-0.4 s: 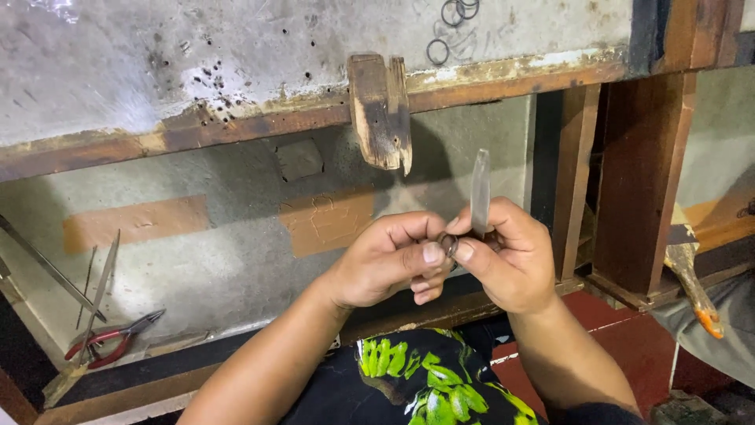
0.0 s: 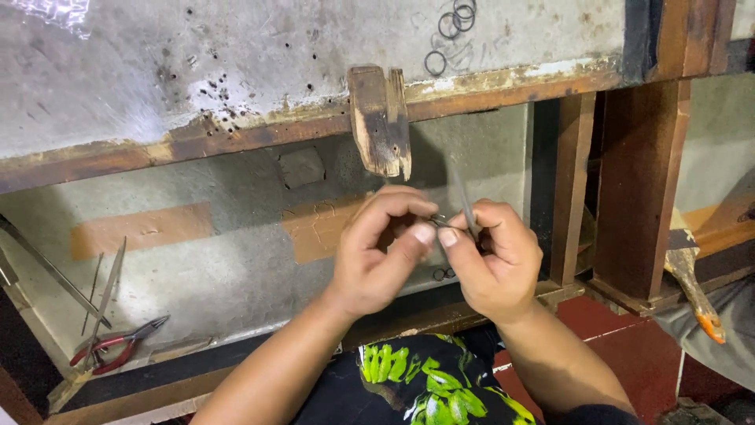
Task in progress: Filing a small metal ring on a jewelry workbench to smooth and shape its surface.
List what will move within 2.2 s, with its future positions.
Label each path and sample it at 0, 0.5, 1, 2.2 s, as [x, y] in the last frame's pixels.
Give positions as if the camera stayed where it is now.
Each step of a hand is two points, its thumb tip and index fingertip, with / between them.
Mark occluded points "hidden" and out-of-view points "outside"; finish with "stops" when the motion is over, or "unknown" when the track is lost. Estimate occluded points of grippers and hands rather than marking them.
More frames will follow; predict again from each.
small dark metal ring: [439, 221] [424, 214] [399, 180] [406, 179]
metal hand file: [465, 203] [444, 180] [437, 194] [414, 178]
left hand: [425, 224]/[429, 205] [412, 210]/[424, 206] [401, 188]/[412, 198] [400, 190]/[414, 196]
right hand: [446, 225]/[453, 220] [418, 222]/[420, 206] [463, 239]/[461, 212] [454, 215]/[433, 188]

